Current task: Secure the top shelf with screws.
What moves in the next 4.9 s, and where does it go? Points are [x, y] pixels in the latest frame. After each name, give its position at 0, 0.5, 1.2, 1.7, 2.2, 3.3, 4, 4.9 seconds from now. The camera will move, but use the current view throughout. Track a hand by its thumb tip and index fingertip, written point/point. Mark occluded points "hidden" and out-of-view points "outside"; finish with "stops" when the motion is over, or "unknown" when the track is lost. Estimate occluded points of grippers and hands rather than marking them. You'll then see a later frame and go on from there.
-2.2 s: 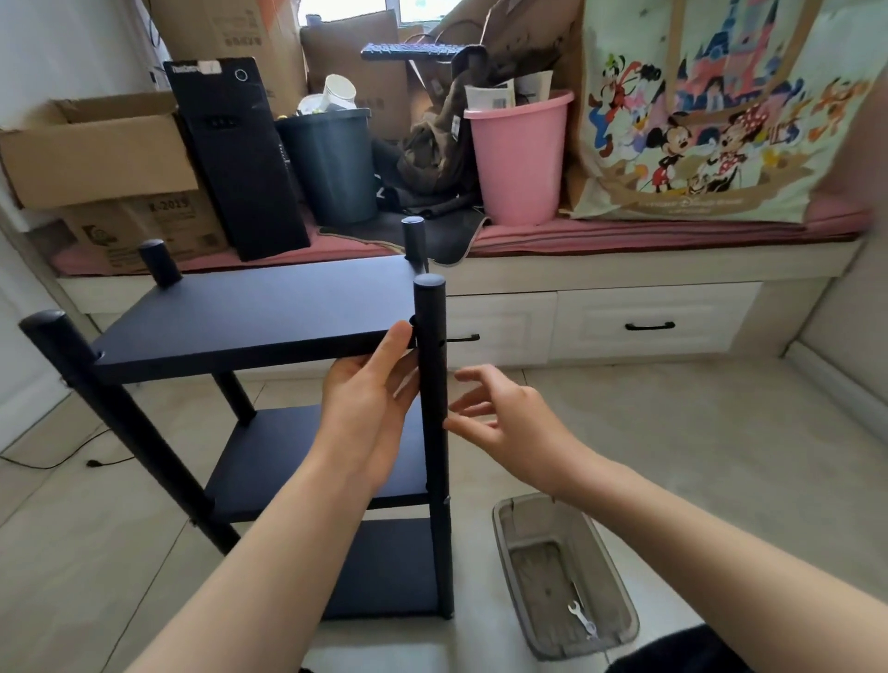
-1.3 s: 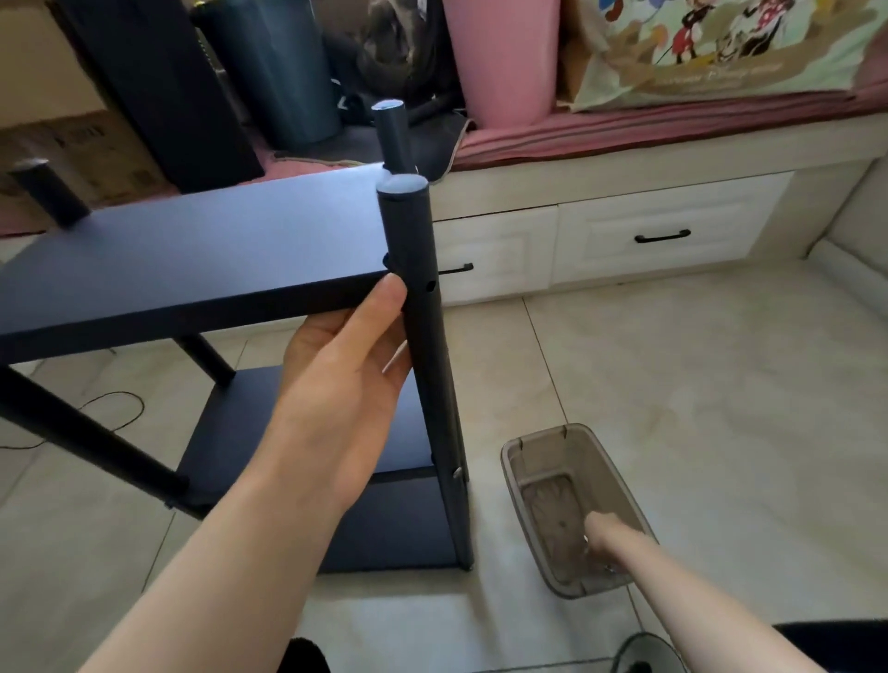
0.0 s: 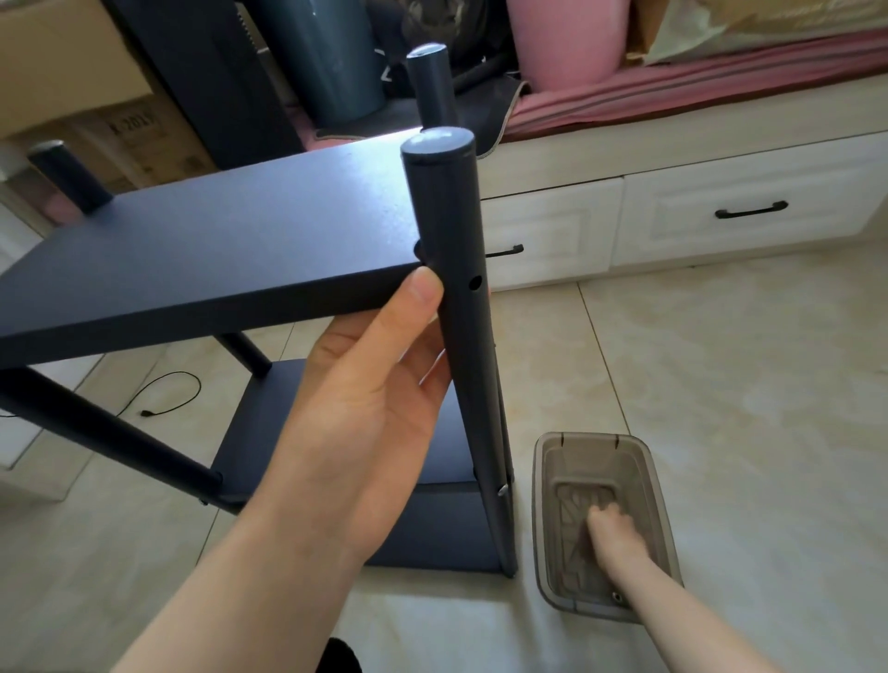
black three-tier shelf rack: [284, 389] [234, 440] [233, 450] stops
silver screw: hidden hidden [494, 340] [514, 302] [506, 298] [483, 291] stops
left hand: [427, 286]/[452, 267] [437, 289]/[460, 263] [423, 278]/[448, 259] [412, 274]/[446, 258] [410, 281]/[445, 264] [406, 281]/[439, 265] [407, 280]/[446, 264] [403, 272]/[439, 260]
right hand: [604, 521]/[600, 510] [568, 461]/[558, 459] [496, 358]/[527, 335] [508, 343]/[549, 318] [494, 331]/[533, 311] [457, 313]/[489, 304] [454, 304]/[493, 294] [456, 303]/[495, 301]

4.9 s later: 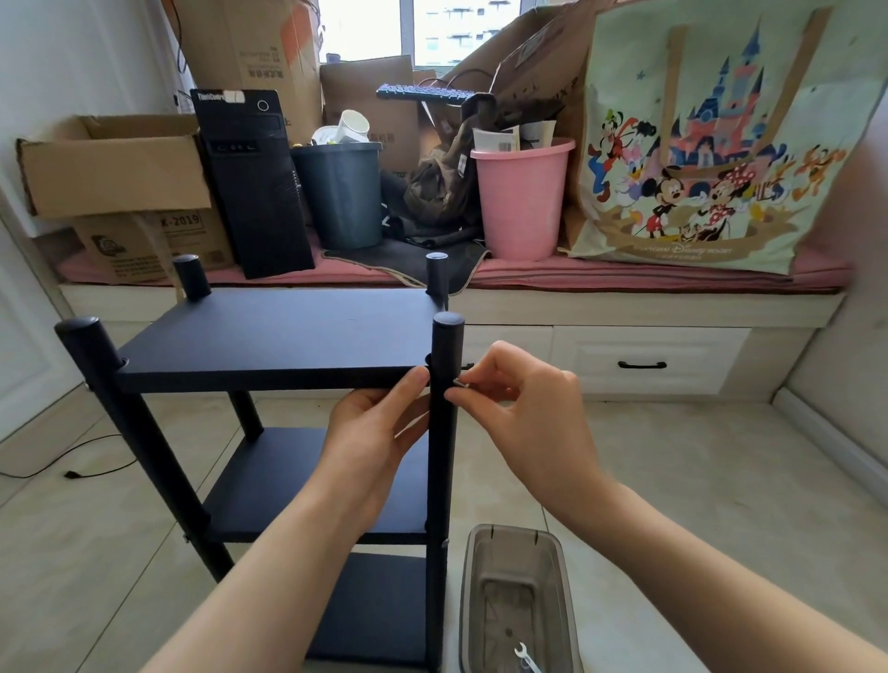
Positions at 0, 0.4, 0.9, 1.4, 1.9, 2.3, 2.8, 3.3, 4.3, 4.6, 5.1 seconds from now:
right hand: [444, 390]/[466, 391] [447, 387]/[469, 390] [449, 388]/[463, 389] [453, 386]/[471, 392] [444, 396]/[463, 393] [452, 402]/[462, 392] [460, 399]/[466, 393] [459, 396]/[459, 389] [450, 383]/[471, 387] [450, 385]/[462, 389] [451, 381]/[467, 351]

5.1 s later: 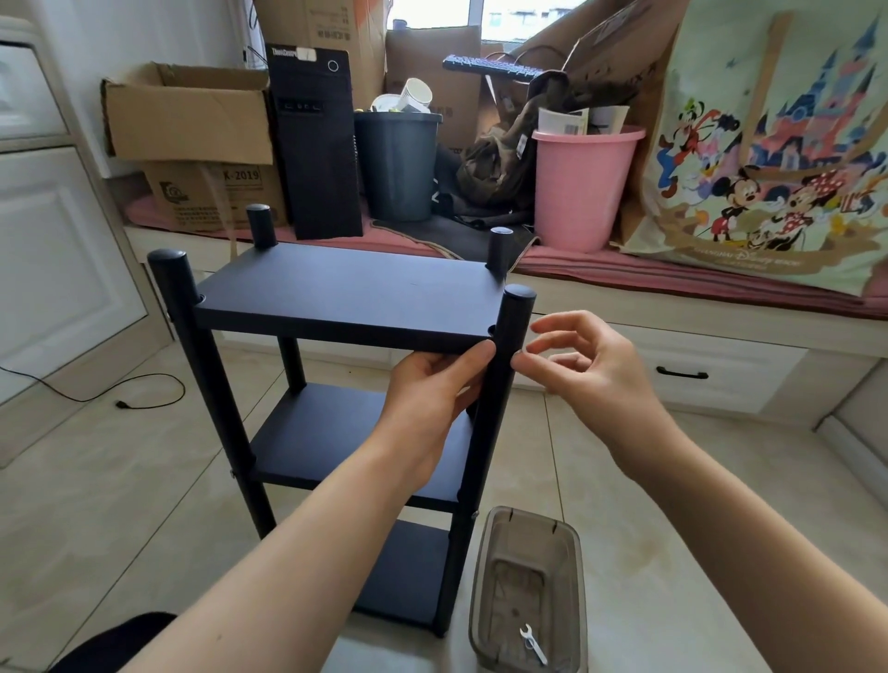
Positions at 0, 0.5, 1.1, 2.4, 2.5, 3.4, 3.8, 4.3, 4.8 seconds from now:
black three-tier shelf rack: [350, 423] [330, 426] [343, 427] [356, 424] [361, 418] [386, 397] [382, 397] [354, 415] [352, 423]
left hand: [487, 342]/[497, 331] [480, 368]/[451, 407] [523, 360]/[493, 304] [522, 349]/[495, 316] [522, 348]/[495, 314] [522, 343]/[496, 317] [524, 344]/[496, 319] [525, 347]/[499, 319] [529, 351]/[506, 329]
right hand: [512, 355]/[530, 328] [509, 364]/[494, 304] [515, 362]/[491, 305] [544, 611]/[540, 609] [534, 612]/[532, 614] [535, 633]/[530, 622] [549, 627]/[537, 616] [528, 565]/[520, 560] [530, 399]/[513, 425]

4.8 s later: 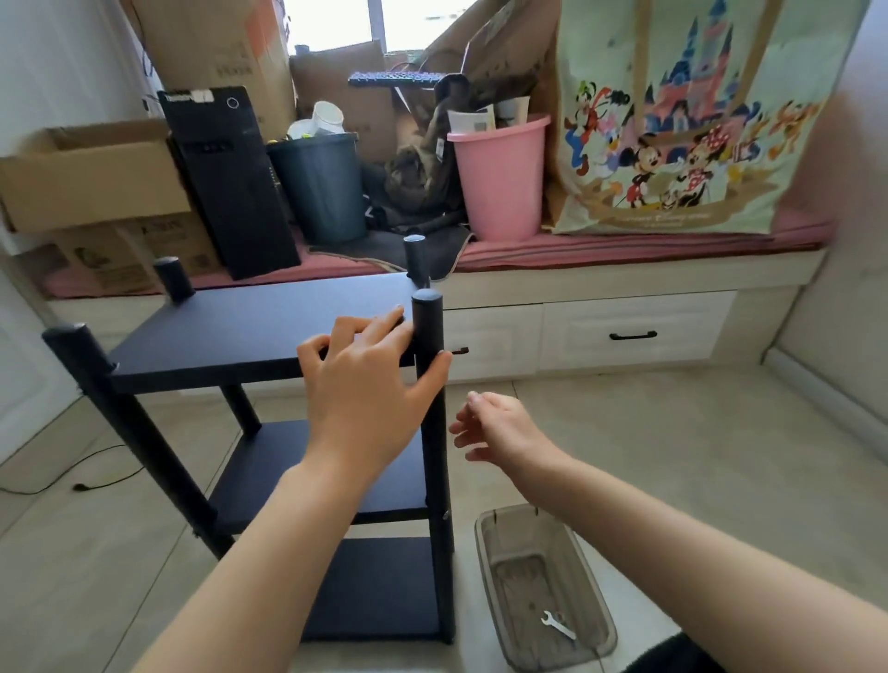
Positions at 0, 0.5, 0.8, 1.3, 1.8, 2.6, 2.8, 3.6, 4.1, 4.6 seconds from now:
black three-tier shelf rack: [289, 455] [316, 455] [225, 459] outside [15, 609] [252, 519] [251, 530] [240, 539] [234, 536] [224, 531]
silver screw: hidden hidden hidden hidden hidden [84, 648] outside outside outside outside
left hand: [447, 349]/[429, 332] [374, 316]/[355, 303] [264, 286]/[256, 283] outside outside [86, 653]/[75, 631] outside/[71, 651] [122, 661]/[87, 664] [102, 663]/[82, 604] [113, 670]/[66, 595]
right hand: [472, 393]/[459, 421] [391, 354]/[365, 379] [312, 323]/[296, 348] [53, 358]/[49, 386] outside [132, 554]/[154, 558] [133, 574]/[157, 580] [67, 537]/[93, 553] [42, 545]/[76, 557] [50, 551]/[82, 559]

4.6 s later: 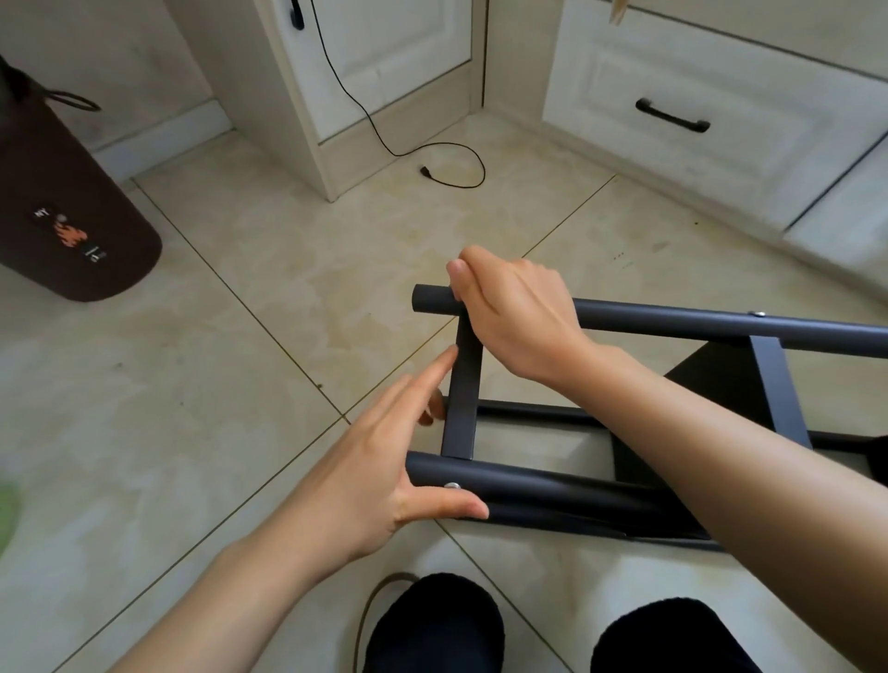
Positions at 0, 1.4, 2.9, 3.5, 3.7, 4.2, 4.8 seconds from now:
black three-tier shelf rack: [715, 430] [702, 430] [719, 445] [714, 446] [702, 443] stops
silver screw: [452, 486] [454, 513] stops
small silver nut: hidden hidden [534, 288] [481, 444] hidden hidden hidden
left hand: [497, 518]/[462, 342] [484, 514]/[480, 397] [478, 499]/[477, 389] stops
right hand: [451, 256]/[468, 287] [438, 259]/[454, 303] [521, 268]/[519, 314] [482, 450]/[472, 436] [467, 446]/[462, 451] [465, 461]/[459, 476] [458, 469]/[453, 479]

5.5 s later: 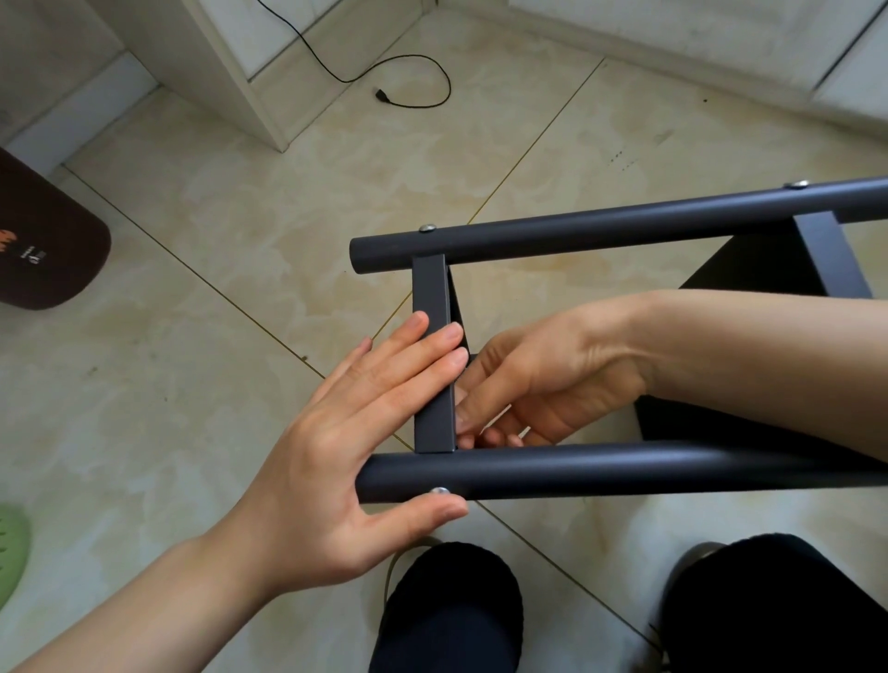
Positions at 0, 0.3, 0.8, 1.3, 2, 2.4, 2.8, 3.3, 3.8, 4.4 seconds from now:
black three-tier shelf rack: [752, 368] [752, 371] [754, 370] [756, 369] [757, 365] [757, 366] [757, 365] [762, 367] [790, 355] [832, 369]
silver screw: [440, 490] [438, 491] [440, 491] [438, 490] [440, 489] [441, 488] [442, 488] [440, 488] [441, 480] [445, 470]
left hand: [468, 472]/[448, 337] [468, 472]/[448, 338] [466, 472]/[446, 337] [468, 472]/[445, 335] [468, 472]/[453, 344] [469, 470]/[450, 339] [469, 468]/[451, 339] [471, 468]/[450, 346] [472, 484]/[463, 359] [485, 515]/[424, 391]
right hand: [452, 434]/[460, 445] [441, 435]/[452, 452] [440, 438]/[445, 463] [432, 436]/[432, 459] [440, 439]/[442, 459] [438, 440]/[442, 459] [448, 437]/[444, 454] [441, 432]/[442, 454] [491, 452]/[456, 446] [528, 451]/[511, 433]

